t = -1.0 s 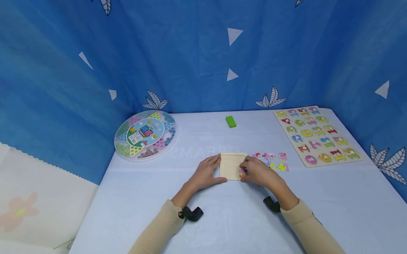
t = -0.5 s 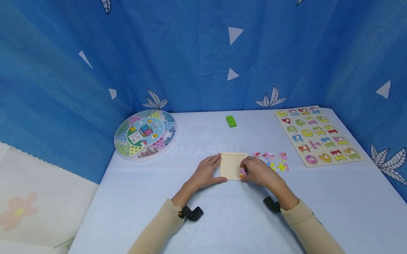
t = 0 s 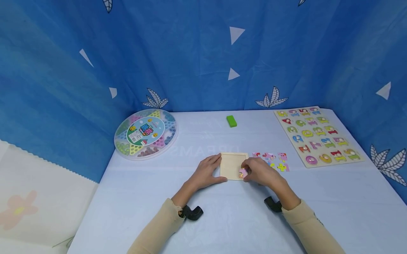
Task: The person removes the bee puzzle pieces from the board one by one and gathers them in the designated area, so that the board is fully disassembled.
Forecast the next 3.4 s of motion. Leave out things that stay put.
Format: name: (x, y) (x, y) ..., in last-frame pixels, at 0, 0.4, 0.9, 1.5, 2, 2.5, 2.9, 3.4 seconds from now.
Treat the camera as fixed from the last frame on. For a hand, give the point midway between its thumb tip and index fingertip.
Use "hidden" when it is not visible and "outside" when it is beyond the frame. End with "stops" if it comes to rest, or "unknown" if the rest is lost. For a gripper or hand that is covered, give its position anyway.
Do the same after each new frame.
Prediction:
pink bee puzzle corner piece: (243, 174) (243, 173) (246, 172) (255, 173) (269, 176) (283, 181) (289, 182) (289, 182)
right hand: (243, 176) (244, 176) (246, 174) (256, 175) (270, 177) (284, 182) (290, 184) (290, 185)

